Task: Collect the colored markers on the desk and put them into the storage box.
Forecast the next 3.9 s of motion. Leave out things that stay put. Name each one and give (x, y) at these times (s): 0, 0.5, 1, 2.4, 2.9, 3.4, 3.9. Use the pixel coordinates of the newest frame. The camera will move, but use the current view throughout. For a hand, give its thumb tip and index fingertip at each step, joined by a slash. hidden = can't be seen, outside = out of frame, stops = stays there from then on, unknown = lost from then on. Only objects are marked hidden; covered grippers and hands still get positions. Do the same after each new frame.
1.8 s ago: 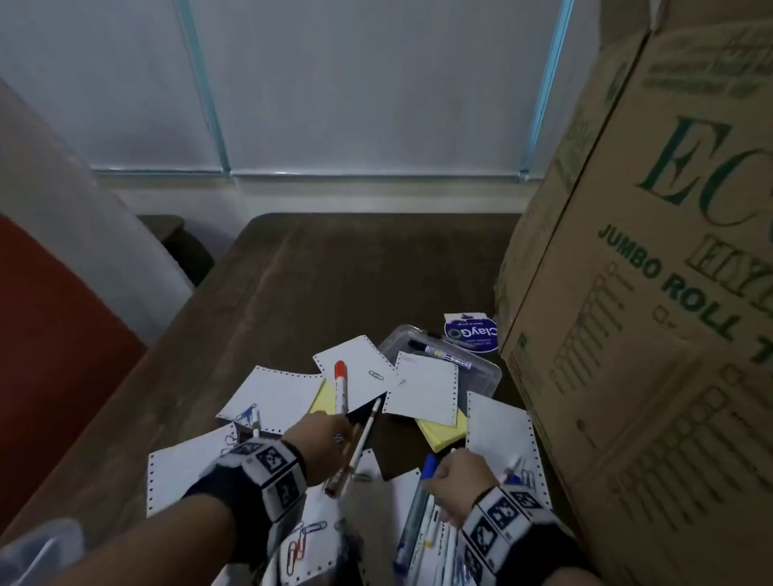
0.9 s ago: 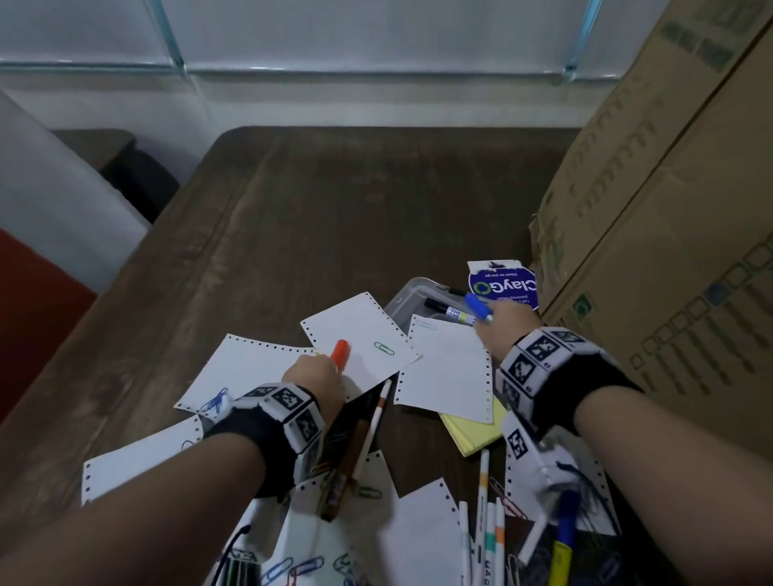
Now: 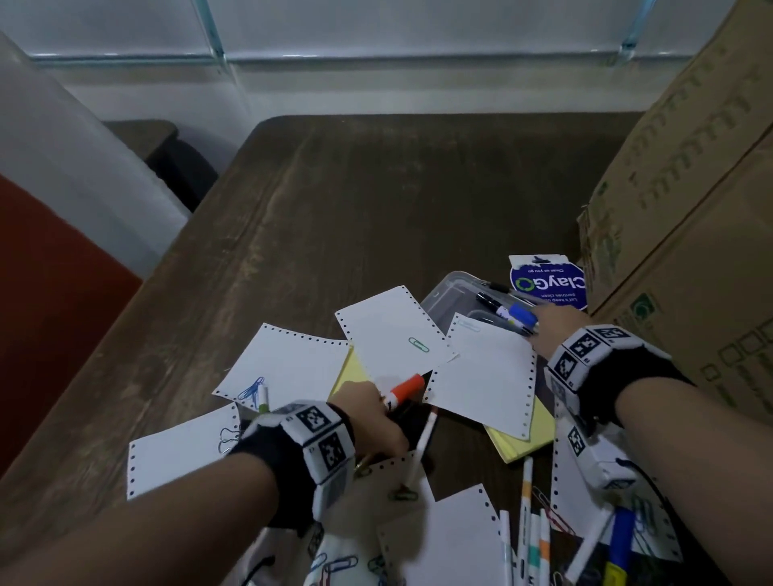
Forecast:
orange-capped white marker: (399, 395) (362, 342) (352, 359) (434, 495) (484, 508) outside (507, 409)
blue-capped marker: (525, 318) (525, 337) (486, 334) (486, 514) (520, 525) outside (584, 467)
black-capped white marker: (501, 311) (506, 321) (468, 286) (434, 352) (476, 365) (411, 347) (443, 188)
brown marker with black cap: (373, 444) (365, 411) (382, 418) (459, 560) (496, 584) outside (517, 555)
white marker with dark cap: hidden hidden hidden outside (353, 535) (425, 556) (432, 343)
left hand: (403, 445)/(383, 432) (398, 388)/(376, 397) (416, 336)/(418, 358) (280, 574)/(248, 585) (353, 514)/(343, 536) (493, 422)/(514, 489) (664, 394)/(571, 327)
right hand: (531, 332)/(534, 333) (543, 348)/(551, 360) (448, 342)/(472, 375) (394, 463)/(409, 465) (435, 483)/(434, 484) outside/(400, 567) (729, 470)/(515, 520)

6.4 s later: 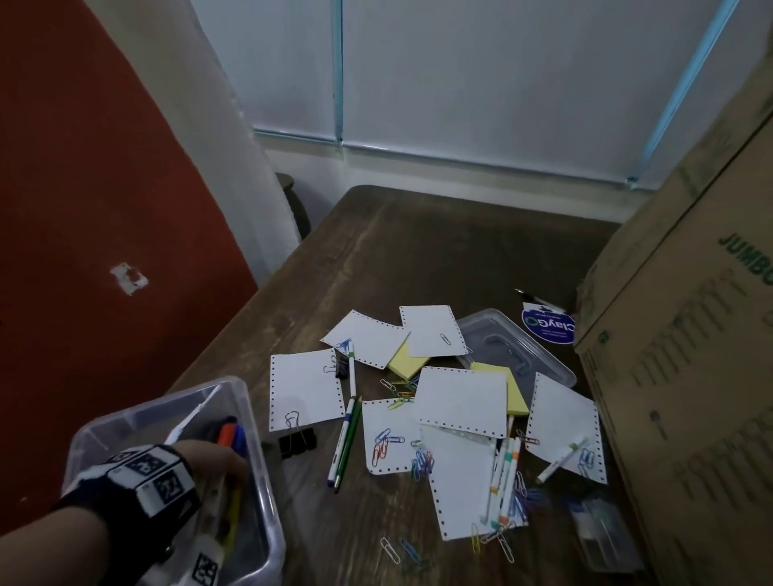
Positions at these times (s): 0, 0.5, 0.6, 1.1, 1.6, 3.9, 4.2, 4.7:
bunch of thin white markers: (504, 478) (504, 478) (504, 478) (504, 478) (516, 473) (515, 445) (519, 429) (515, 406)
thin white marker with teal band: (562, 459) (562, 459) (562, 459) (562, 459) (547, 476) (502, 459) (506, 445) (504, 405)
thin white marker with blue band: (342, 442) (342, 442) (342, 442) (342, 442) (342, 442) (370, 416) (374, 364) (374, 367)
green pencil: (348, 442) (348, 442) (348, 442) (348, 442) (348, 442) hidden (376, 354) (372, 360)

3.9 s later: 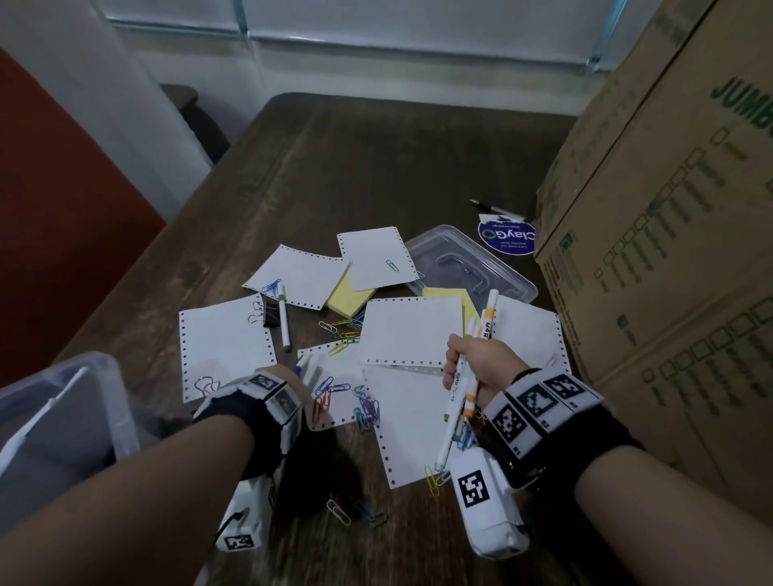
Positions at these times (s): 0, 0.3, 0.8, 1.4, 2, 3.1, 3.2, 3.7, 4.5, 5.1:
bunch of thin white markers: (469, 377) (474, 362) (471, 341) (498, 286) (534, 269) (559, 234) (560, 222) (514, 227) (400, 198) (402, 220)
thin white marker with teal band: (457, 393) (461, 377) (457, 332) hidden hidden hidden hidden hidden hidden hidden
thin white marker with green band: (284, 317) (281, 305) (288, 305) (523, 238) (530, 234) (601, 190) (594, 176) (502, 168) (408, 161) (409, 185)
thin white marker with blue band: (300, 367) (293, 308) (298, 312) (459, 245) (523, 246) (553, 234) (550, 224) (537, 178) hidden hidden
green pencil: hidden (294, 297) (294, 307) (460, 252) hidden (501, 286) hidden hidden hidden hidden
black ballpoint pen: (496, 210) (496, 210) (496, 210) (496, 210) (496, 210) (496, 210) (496, 210) (491, 204) (482, 193) (485, 210)
left hand: (300, 379)/(286, 385) (295, 334)/(286, 343) (303, 319)/(284, 336) (476, 273)/(479, 286) (525, 262)/(526, 289) (502, 316)/(517, 316) (503, 319)/(518, 313) (511, 287)/(518, 273) (421, 195)/(420, 187) (419, 211)/(418, 209)
right hand: (450, 343)/(455, 346) (448, 316)/(446, 327) (444, 298)/(436, 303) (498, 236)/(475, 231) (537, 221)/(520, 217) (577, 186)/(577, 185) (569, 172)/(573, 167) (508, 174)/(500, 198) (484, 184)/(493, 181) (488, 222)/(497, 214)

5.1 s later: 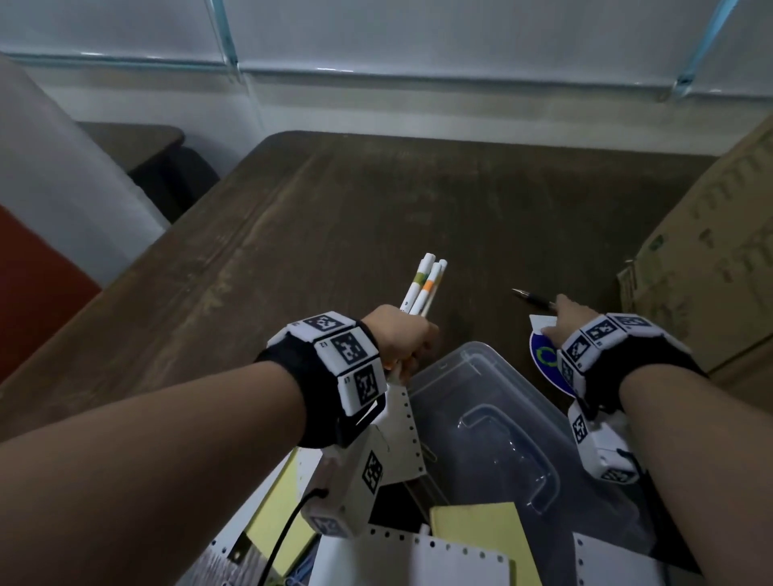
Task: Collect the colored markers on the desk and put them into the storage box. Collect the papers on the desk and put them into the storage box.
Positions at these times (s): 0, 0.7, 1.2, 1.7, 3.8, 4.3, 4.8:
bunch of thin white markers: (413, 308) (418, 287) (329, 278) (341, 324) outside stops
thin white marker with green band: (418, 282) (420, 262) hidden hidden hidden hidden hidden
green pencil: hidden hidden hidden (363, 154) outside hidden hidden
black ballpoint pen: (537, 301) (508, 284) (323, 349) hidden hidden hidden hidden
white perforated paper sheet: (411, 562) (411, 562) (411, 562) (411, 562) (411, 562) (411, 562) (401, 548)
white perforated paper sheet: (622, 565) (622, 565) (622, 565) (622, 565) (622, 565) (622, 565) outside
left hand: (430, 340)/(427, 344) (486, 324)/(449, 347) unknown
right hand: (546, 331)/(560, 315) (512, 319)/(498, 327) unknown

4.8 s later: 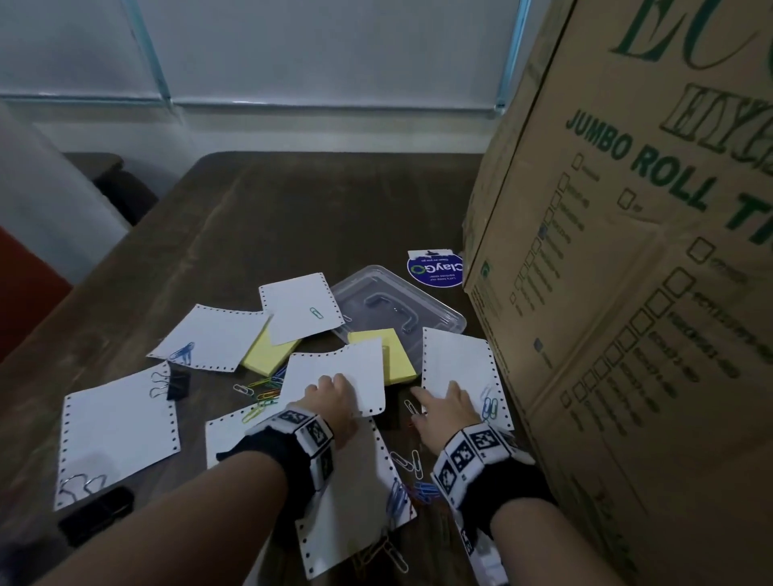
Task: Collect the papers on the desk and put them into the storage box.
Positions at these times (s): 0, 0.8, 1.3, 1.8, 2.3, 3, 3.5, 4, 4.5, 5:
thin white marker with brown band: hidden (333, 381) (332, 381) (331, 380) (331, 379) (306, 353) outside outside hidden hidden
white perforated paper sheet: (338, 377) (225, 358) (303, 384) (375, 372) (435, 385) (422, 364) (362, 329) (391, 355) (371, 425) (351, 451)
white perforated paper sheet: (463, 372) (456, 403) (363, 351) (377, 363) (437, 378) (456, 328) (331, 351) (373, 362) (358, 427) hidden
white perforated paper sheet: (239, 433) (239, 433) (239, 433) (239, 433) (239, 433) (239, 433) (239, 433) (239, 433) (267, 445) (265, 445)
left hand: (354, 415)/(339, 384) (172, 355)/(163, 331) (252, 361)/(256, 386) (381, 333)/(391, 355) (324, 375)/(317, 381) (315, 383)/(300, 389) outside outside (251, 438)/(223, 429) (252, 460)/(218, 430)
right hand: (417, 411)/(413, 390) (412, 441)/(412, 420) (383, 345)/(394, 335) (375, 339)/(368, 355) (430, 377)/(437, 366) (437, 358)/(443, 348) (331, 332)/(364, 323) (395, 357)/(403, 344) (373, 421)/(382, 416) (371, 442)/(392, 426)

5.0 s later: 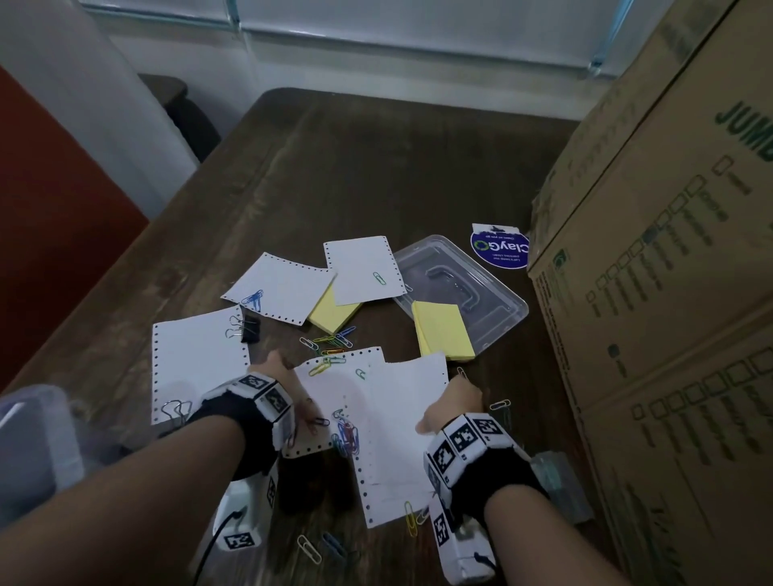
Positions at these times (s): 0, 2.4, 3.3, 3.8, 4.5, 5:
white perforated paper sheet: (405, 417) (416, 307) (427, 295) (450, 294) (454, 289) (492, 286)
white perforated paper sheet: (396, 465) (408, 320) hidden hidden hidden hidden
white perforated paper sheet: (329, 399) (417, 306) hidden hidden hidden hidden
white perforated paper sheet: (199, 360) (222, 351) (403, 302) (435, 297) (438, 293) (475, 297)
white perforated paper sheet: (279, 288) (279, 288) (279, 288) (284, 265) (283, 272) (304, 280)
white perforated paper sheet: (364, 268) (364, 268) (364, 268) (362, 268) (363, 251) (379, 208)
left hand: (315, 409)/(284, 376) (235, 369)/(201, 376) (372, 292)/(384, 286) (360, 306)/(327, 291) (321, 274)/(322, 280) (327, 201)/(315, 210)
right hand: (425, 413)/(445, 401) (427, 303)/(433, 297) (442, 267)/(440, 265) (468, 291)/(483, 263) (472, 288)/(486, 259) (522, 295)/(551, 238)

